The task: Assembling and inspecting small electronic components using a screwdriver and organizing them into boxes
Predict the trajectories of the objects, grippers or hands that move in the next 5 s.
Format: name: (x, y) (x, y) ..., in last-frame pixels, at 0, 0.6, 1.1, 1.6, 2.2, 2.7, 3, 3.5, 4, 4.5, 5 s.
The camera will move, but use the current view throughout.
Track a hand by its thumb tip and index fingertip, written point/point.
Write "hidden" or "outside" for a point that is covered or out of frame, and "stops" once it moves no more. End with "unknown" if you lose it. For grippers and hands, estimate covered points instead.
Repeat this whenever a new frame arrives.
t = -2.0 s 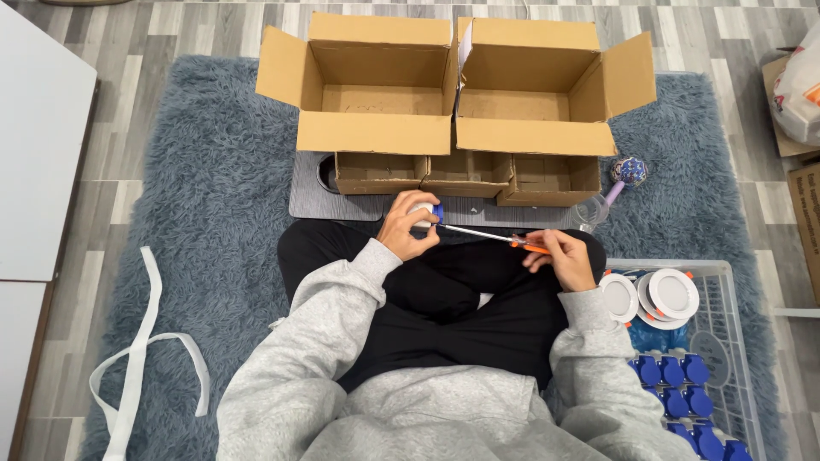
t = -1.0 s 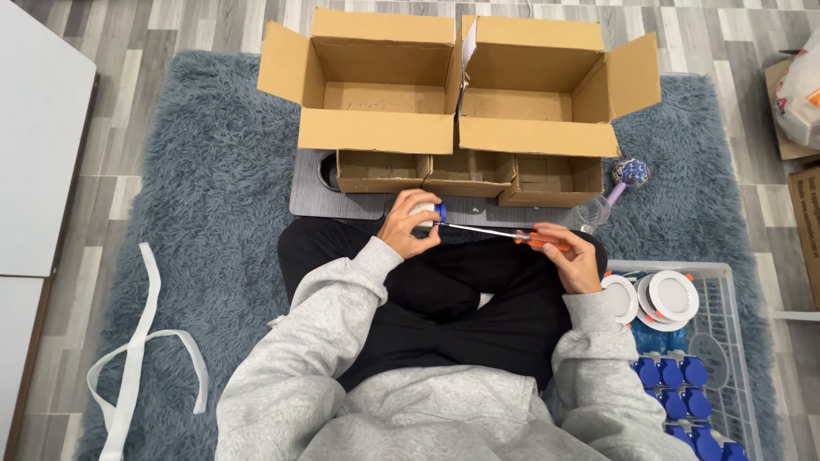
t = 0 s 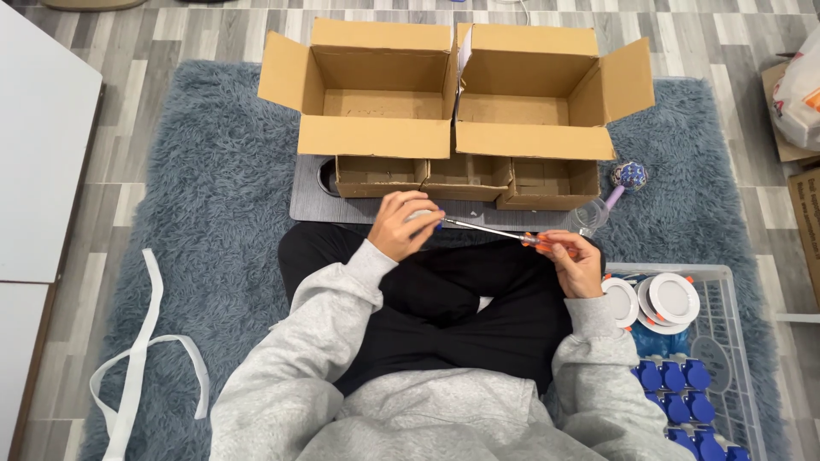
left hand: (438, 218)/(443, 214) (428, 210)/(425, 203) (437, 229)/(437, 196) (435, 237)/(440, 220) (439, 230)/(437, 223) (439, 230)/(438, 222) (439, 230)/(437, 224) stops
right hand: (556, 242)/(550, 235) (553, 243)/(549, 230) (561, 236)/(554, 229) (557, 237)/(551, 233) (552, 238)/(547, 234) (551, 238)/(546, 233) (550, 236)/(541, 232) (548, 237)/(542, 231) (541, 234)/(531, 233) (541, 235)/(530, 236) (539, 241)/(527, 237)

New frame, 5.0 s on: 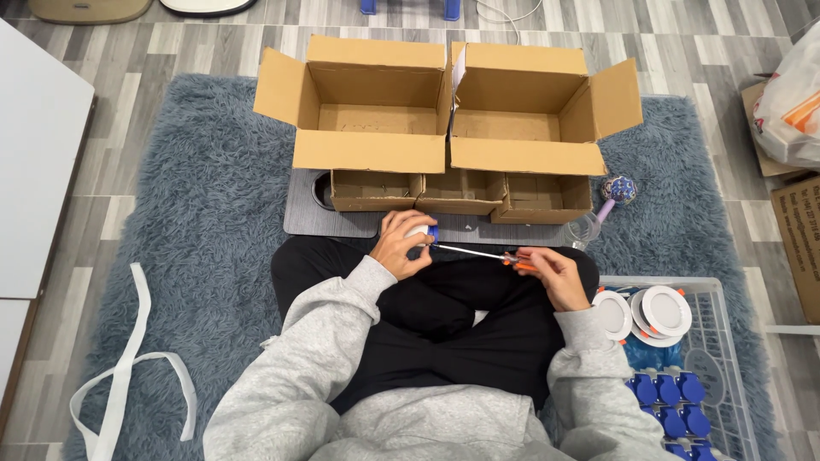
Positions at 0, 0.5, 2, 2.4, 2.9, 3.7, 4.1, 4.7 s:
orange-handled screwdriver: (501, 259) (504, 258) (466, 331) (437, 382) stops
blue socket cap with black core: (433, 234) (433, 233) (431, 227) (431, 229) (428, 225) (424, 249) (435, 275) (389, 259)
left hand: (429, 247)/(432, 242) (431, 245)/(432, 240) (378, 183)/(377, 182) (429, 245)/(441, 222) (415, 251)/(436, 229) (430, 265)/(432, 242) (453, 293)/(440, 266) (413, 269)/(386, 249)
right hand: (532, 255)/(521, 251) (534, 257)/(526, 252) (495, 326)/(487, 319) (466, 386)/(453, 373) (467, 354)/(459, 344) (459, 257)/(451, 240) (452, 261)/(444, 255) (549, 203)/(544, 198)

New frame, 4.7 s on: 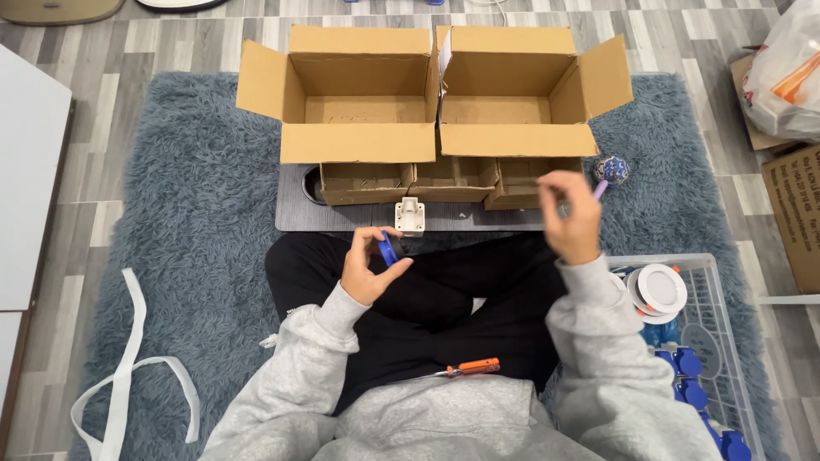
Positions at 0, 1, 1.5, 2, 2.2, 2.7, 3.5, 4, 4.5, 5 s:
orange-handled screwdriver: (445, 373) (443, 373) (458, 334) (468, 278) (462, 283) (463, 285) (450, 296) (451, 294) (446, 290) (441, 292)
blue socket cap with black core: (386, 252) (382, 250) (372, 248) (381, 254) (384, 257) (378, 262) (375, 259) (373, 261) (368, 259) (364, 254)
left hand: (410, 261)/(382, 242) (374, 250)/(382, 229) (350, 240)/(364, 225) (368, 245)/(381, 241) (381, 247)/(387, 242) (394, 251)/(392, 247) (392, 241)/(389, 253) (387, 240)/(387, 253) (379, 237)/(382, 252) (375, 232)/(377, 246)
right hand: (544, 187)/(539, 183) (468, 378)/(460, 360) (476, 346)/(468, 334) (481, 295)/(481, 281) (477, 297)/(476, 285) (477, 298)/(477, 287) (467, 305)/(456, 303) (460, 307)/(454, 298) (454, 303)/(451, 286) (450, 306)/(443, 296)

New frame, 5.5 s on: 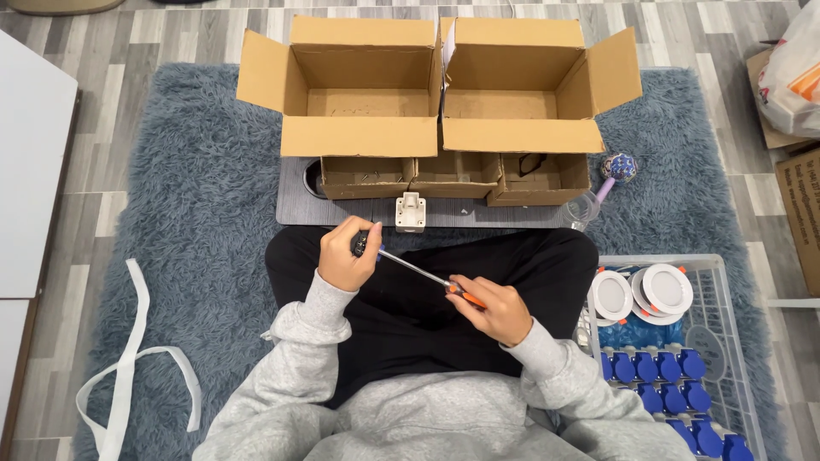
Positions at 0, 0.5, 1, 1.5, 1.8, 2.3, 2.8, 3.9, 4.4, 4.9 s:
right hand: (452, 295)/(451, 279) (458, 303)/(448, 307) (456, 300)/(446, 302) (456, 299)/(446, 305) (454, 300)/(446, 303) (456, 300)/(442, 312) (451, 302)/(440, 313) (455, 302)/(442, 304) stops

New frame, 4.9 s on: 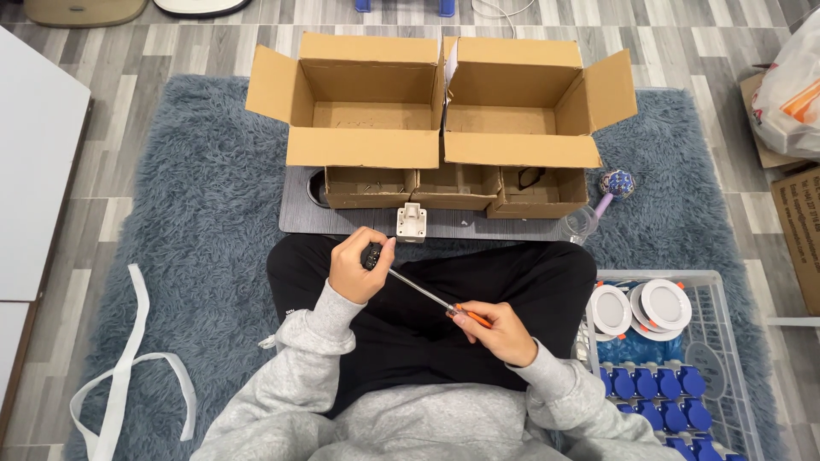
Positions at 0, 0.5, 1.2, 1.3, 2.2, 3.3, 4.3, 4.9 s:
orange-handled screwdriver: (446, 305) (447, 303) (450, 303) (449, 303) (441, 309) (444, 308) (442, 375) (442, 375)
blue socket cap with black core: (374, 256) (377, 254) (378, 253) (378, 253) (376, 252) (373, 257) (414, 275) (419, 284)
left hand: (391, 239)/(387, 253) (396, 240)/(389, 252) (397, 241)/(389, 252) (399, 240)/(390, 251) (393, 237)/(389, 250) (392, 242)/(388, 252) (409, 260)/(427, 255) (400, 257)/(425, 267)
right hand: (459, 316)/(448, 314) (454, 318)/(454, 302) (459, 318)/(456, 303) (458, 318)/(455, 304) (457, 314)/(446, 327) (459, 312)/(450, 321) (422, 310)/(424, 256) (414, 305)/(419, 260)

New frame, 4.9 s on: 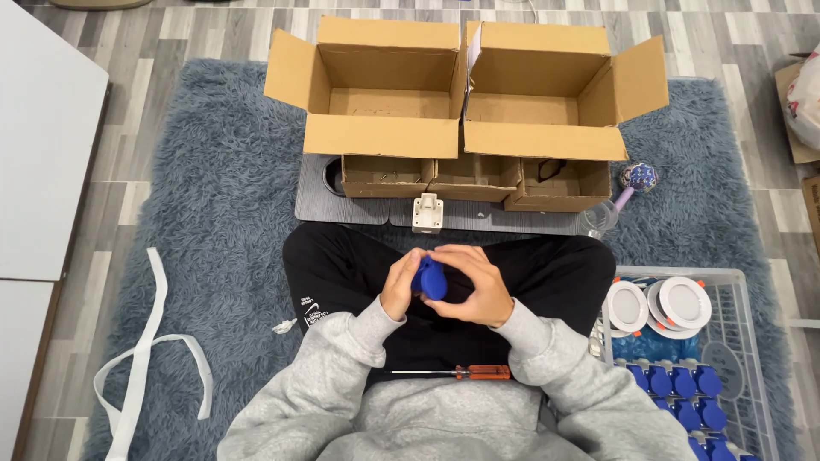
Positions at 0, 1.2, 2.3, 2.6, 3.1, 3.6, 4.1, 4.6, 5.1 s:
blue socket cap with black core: (430, 279) (433, 282) (441, 272) (439, 277) (440, 274) (435, 274) (411, 197) (396, 148) (382, 102)
left hand: (412, 251)/(436, 262) (424, 262)/(444, 260) (451, 300)/(444, 251) (437, 275)/(443, 257) (451, 296)/(441, 255) (441, 287)/(441, 253) (414, 197)/(411, 182) (370, 109)/(359, 92) (434, 228)/(418, 202)
right hand: (426, 301)/(431, 255) (430, 302)/(437, 261) (448, 286)/(447, 255) (444, 293)/(440, 267) (451, 283)/(448, 257) (446, 289)/(441, 265) (477, 275)/(476, 249) (485, 241)/(490, 219) (482, 234)/(481, 237)

